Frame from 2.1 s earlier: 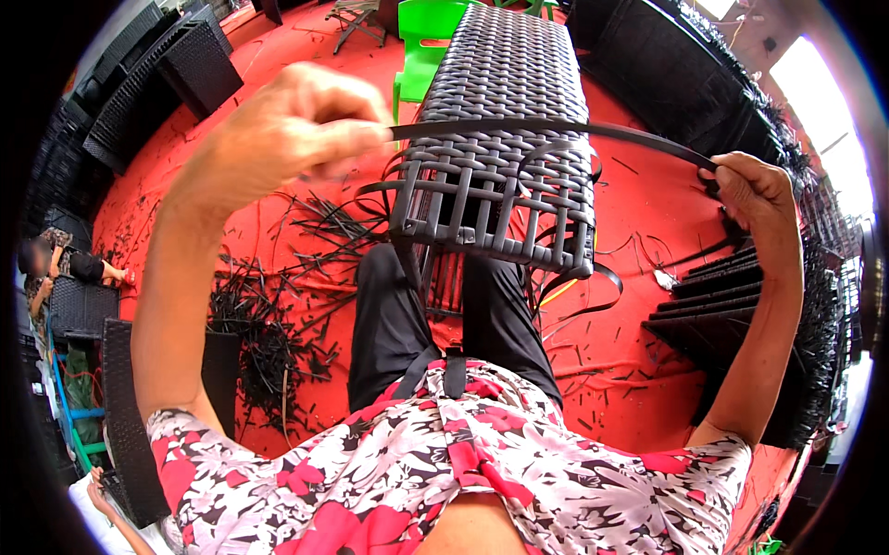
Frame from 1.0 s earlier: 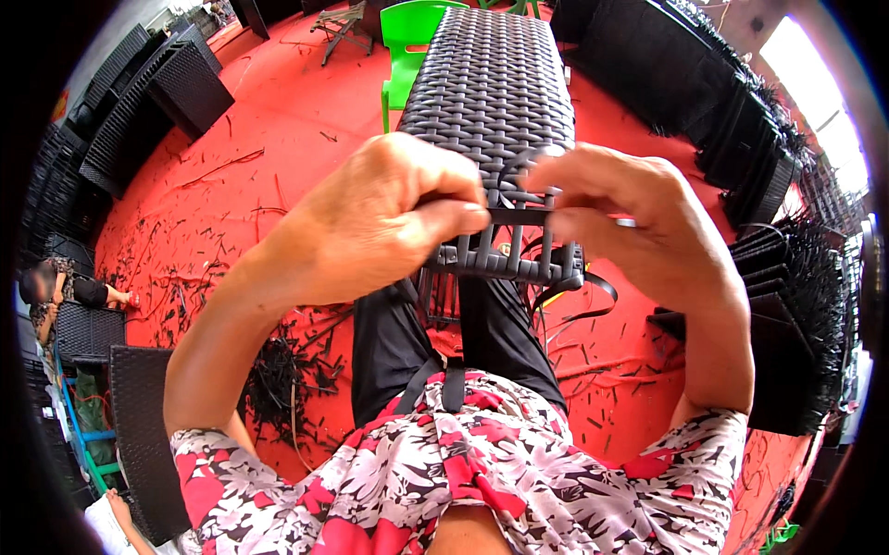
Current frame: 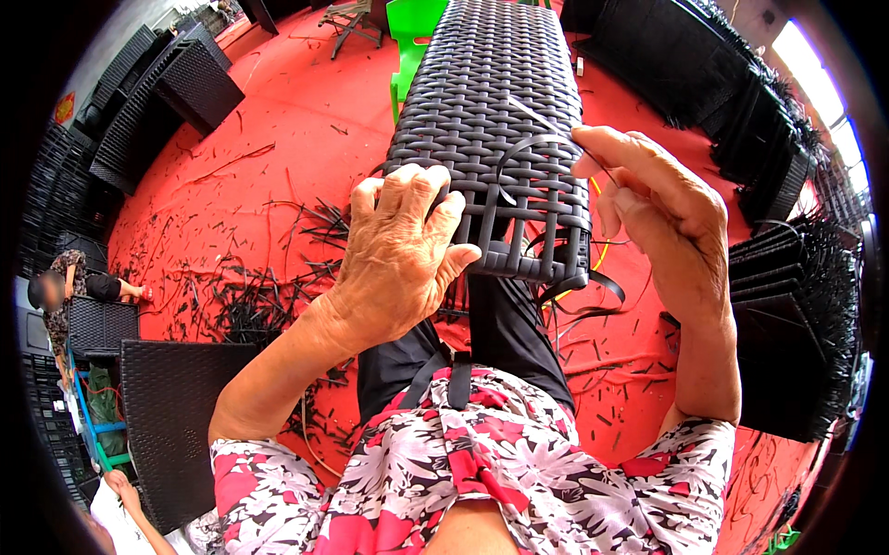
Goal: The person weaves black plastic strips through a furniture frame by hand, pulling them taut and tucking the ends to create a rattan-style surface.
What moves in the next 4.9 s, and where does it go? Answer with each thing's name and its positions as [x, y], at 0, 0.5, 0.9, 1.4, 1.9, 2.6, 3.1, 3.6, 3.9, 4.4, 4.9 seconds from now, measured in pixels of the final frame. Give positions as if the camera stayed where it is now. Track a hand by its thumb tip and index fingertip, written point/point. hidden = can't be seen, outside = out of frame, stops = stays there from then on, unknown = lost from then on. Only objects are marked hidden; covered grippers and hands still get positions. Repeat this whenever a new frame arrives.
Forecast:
long black plastic weaving strip: [572, 143] [518, 209] [489, 221] [489, 225] [433, 141] [441, 194] [433, 191] [435, 186] [384, 165] [440, 187] [413, 202]
left hand: [475, 253]/[454, 196] [441, 221]/[443, 204] [443, 223]/[445, 211] [446, 213]/[448, 211] [408, 115]/[415, 124] [407, 213]/[406, 217] [413, 211]/[411, 218] [414, 195]/[416, 194] [344, 130]/[357, 128] [386, 205]/[396, 211] [413, 215]/[411, 218]
right hand: [608, 196]/[581, 145] [570, 220]/[551, 197] [539, 240]/[537, 227] [539, 240]/[537, 231] [461, 171]/[459, 171] [486, 198]/[494, 196] [483, 199]/[483, 186] [477, 190]/[471, 188] [432, 148]/[427, 129] [455, 136]/[436, 82] [451, 199]/[427, 179]

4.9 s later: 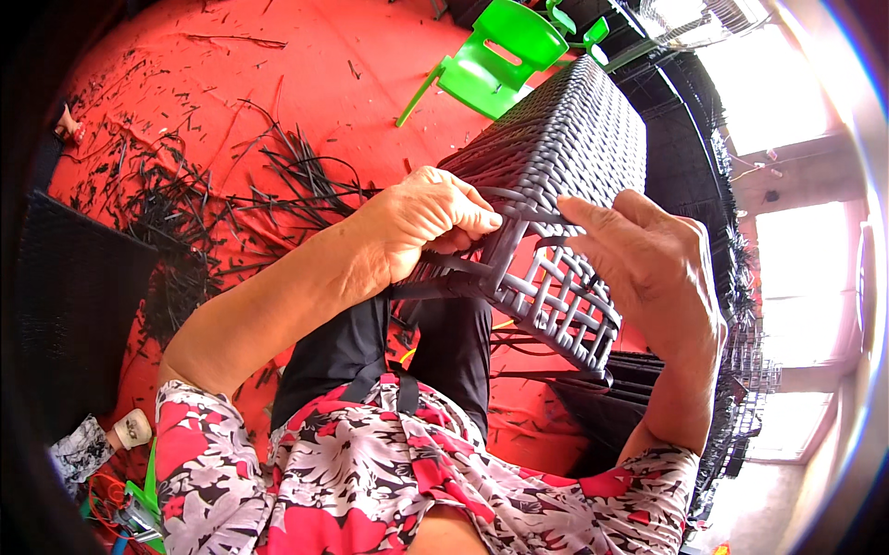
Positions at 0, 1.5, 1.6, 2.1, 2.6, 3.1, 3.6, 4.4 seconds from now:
long black plastic weaving strip: [528, 214] [384, 172] [360, 185] [546, 258] [571, 278] [629, 287] [577, 269] [548, 251]
left hand: [504, 220]/[496, 220] [228, 133]/[220, 140] [159, 136]/[154, 140] [462, 215]/[461, 214] [218, 146]/[208, 154] [324, 130]/[329, 118] [401, 165]/[392, 169] [368, 146]/[366, 132]
right hand: [587, 242]/[577, 212] [625, 304]/[656, 261] [645, 319]/[674, 288] [615, 330]/[625, 314] [710, 322]/[714, 317] [703, 226]/[698, 208] [683, 255]/[692, 218] [588, 287]/[592, 269]

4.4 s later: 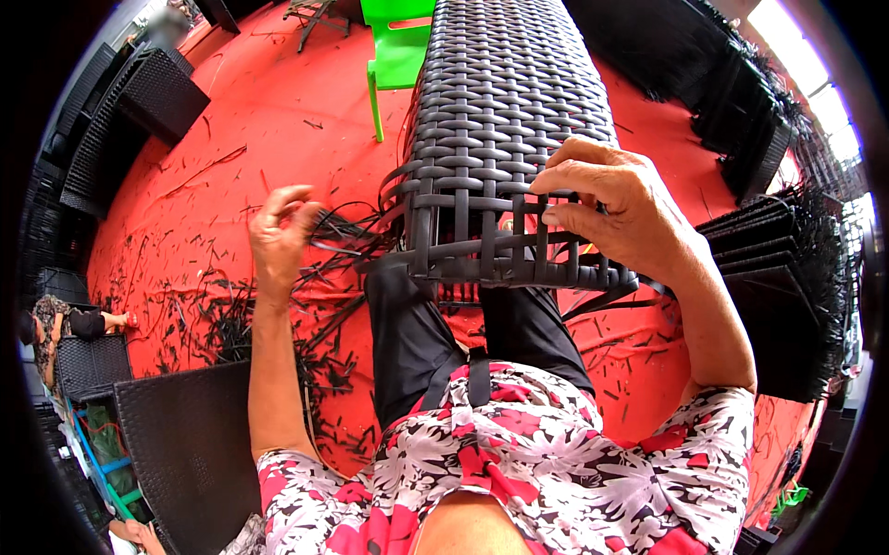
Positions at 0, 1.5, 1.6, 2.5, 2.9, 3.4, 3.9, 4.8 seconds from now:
long black plastic weaving strip: [486, 204] [510, 226] [513, 226] [529, 220] [516, 224] [495, 221] [450, 215] [456, 216]
left hand: [316, 208]/[309, 198] [518, 176]/[521, 159] [509, 165]/[509, 148] [355, 245]/[348, 247] [326, 203]/[329, 214] [317, 200]/[328, 211] [290, 198]/[320, 188] [297, 197]/[331, 194]
right hand: [555, 212]/[548, 191] [614, 212]/[592, 212] [615, 214]/[590, 213] [615, 230]/[595, 219] [615, 232]/[597, 234] [618, 227]/[596, 233] [605, 223]/[585, 213] [587, 198]/[571, 207]

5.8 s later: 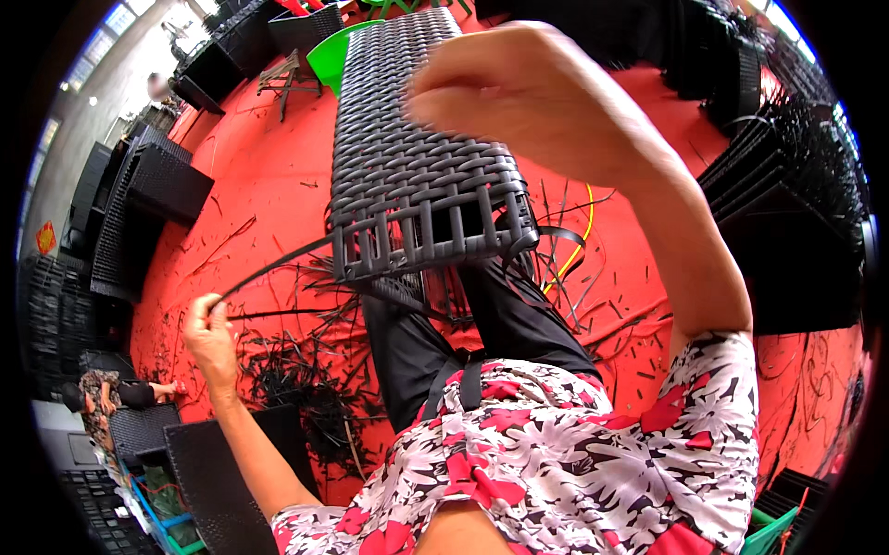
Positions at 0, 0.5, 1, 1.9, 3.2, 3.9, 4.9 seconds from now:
long black plastic weaving strip: [299, 253] [296, 209] [439, 203] stops
looped black plastic strip: [564, 234] [564, 234] [568, 231] [534, 247] [484, 257] [486, 271] [500, 256]
left hand: [220, 302]/[222, 300] [194, 244]/[189, 230] [412, 267]/[409, 246] [494, 276]/[476, 212] [471, 287]/[476, 271] [447, 311]/[436, 298] [444, 311]/[428, 292]
right hand: [426, 104]/[445, 109] [228, 234]/[220, 183] [567, 242]/[564, 239] [501, 230]/[462, 222] [496, 320]/[497, 306] [551, 270]/[562, 235] [545, 190]/[542, 153]

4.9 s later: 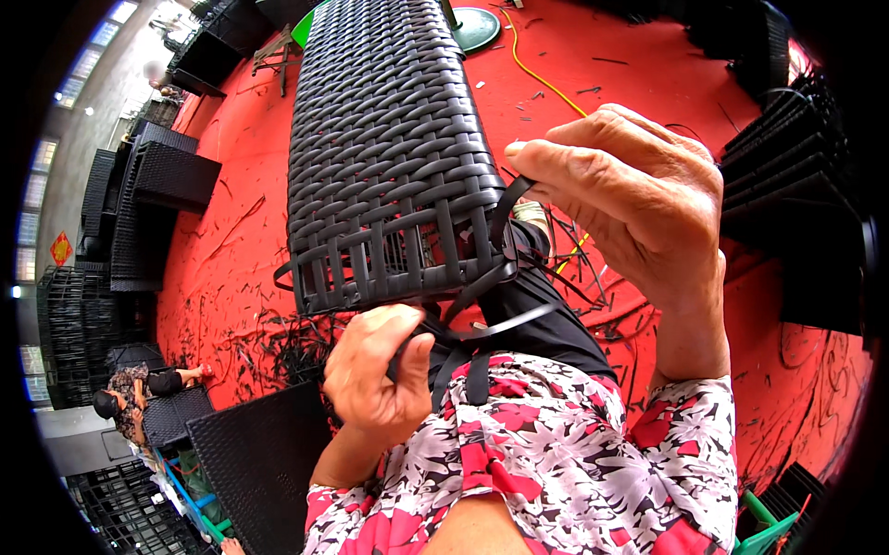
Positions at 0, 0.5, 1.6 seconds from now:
looped black plastic strip: [479, 284] [513, 182] [476, 292]
left hand: [430, 331]/[411, 312] [439, 204]/[421, 190] [496, 333]/[501, 320]
right hand: [535, 198]/[526, 155] [571, 229]/[587, 178] [486, 212]/[461, 206]

